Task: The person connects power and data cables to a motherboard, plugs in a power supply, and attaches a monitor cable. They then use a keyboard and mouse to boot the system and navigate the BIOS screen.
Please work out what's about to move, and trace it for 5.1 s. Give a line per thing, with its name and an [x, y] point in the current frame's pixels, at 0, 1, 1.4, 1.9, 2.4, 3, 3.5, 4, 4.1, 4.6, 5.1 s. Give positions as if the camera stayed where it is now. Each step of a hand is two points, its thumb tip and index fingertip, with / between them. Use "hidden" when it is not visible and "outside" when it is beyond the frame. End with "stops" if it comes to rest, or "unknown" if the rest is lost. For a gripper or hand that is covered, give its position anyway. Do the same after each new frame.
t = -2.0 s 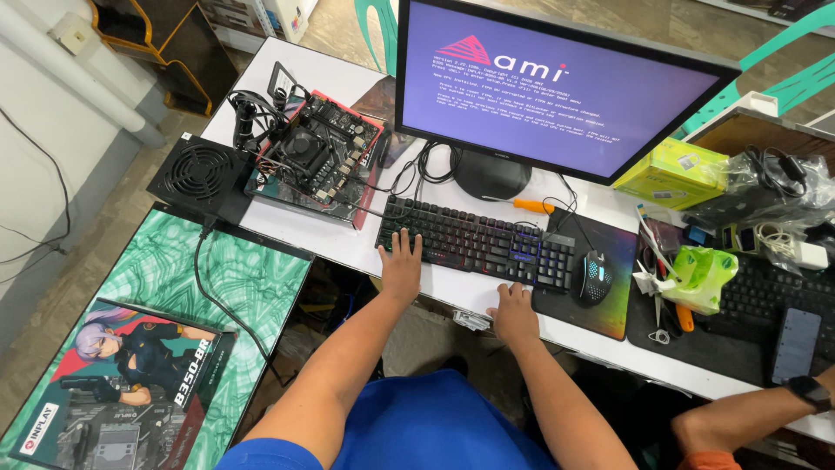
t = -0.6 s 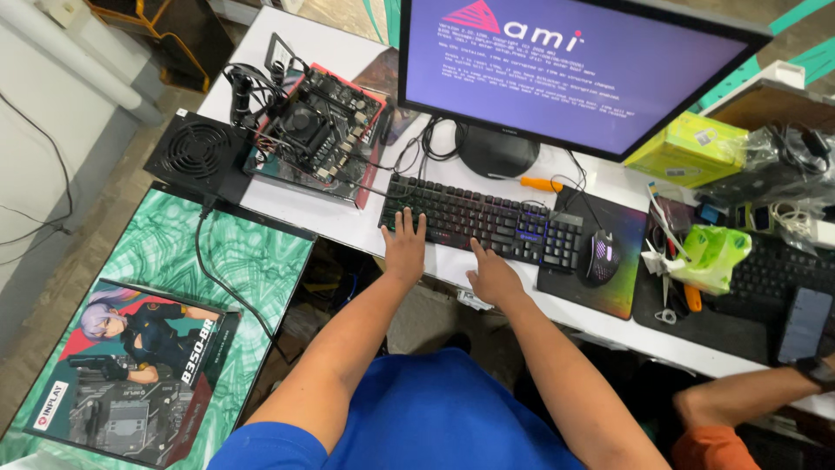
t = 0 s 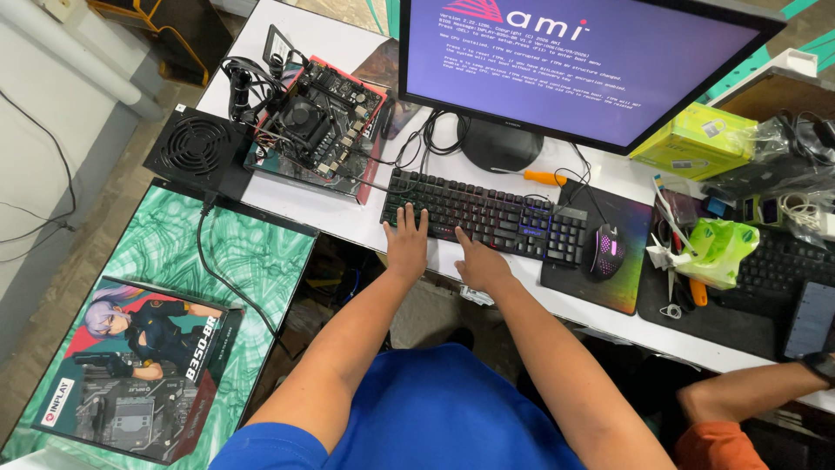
left hand: [420, 250]/[424, 206] [421, 250]/[426, 206] [418, 249]/[424, 205] [417, 244]/[425, 204] [422, 244]/[438, 206] [429, 242]/[450, 209] [435, 244]/[453, 215] [439, 242]/[453, 212] [438, 242]/[452, 211] [434, 244]/[444, 220] [424, 259]/[375, 214]
right hand: [458, 266]/[460, 228] [468, 271]/[472, 259] [481, 280]/[482, 260] [479, 284]/[479, 258] [479, 282]/[479, 257] [481, 282]/[482, 256] [482, 290]/[479, 258] [473, 282]/[477, 249] [469, 282]/[474, 247] [472, 288]/[473, 253] [490, 287]/[500, 258]

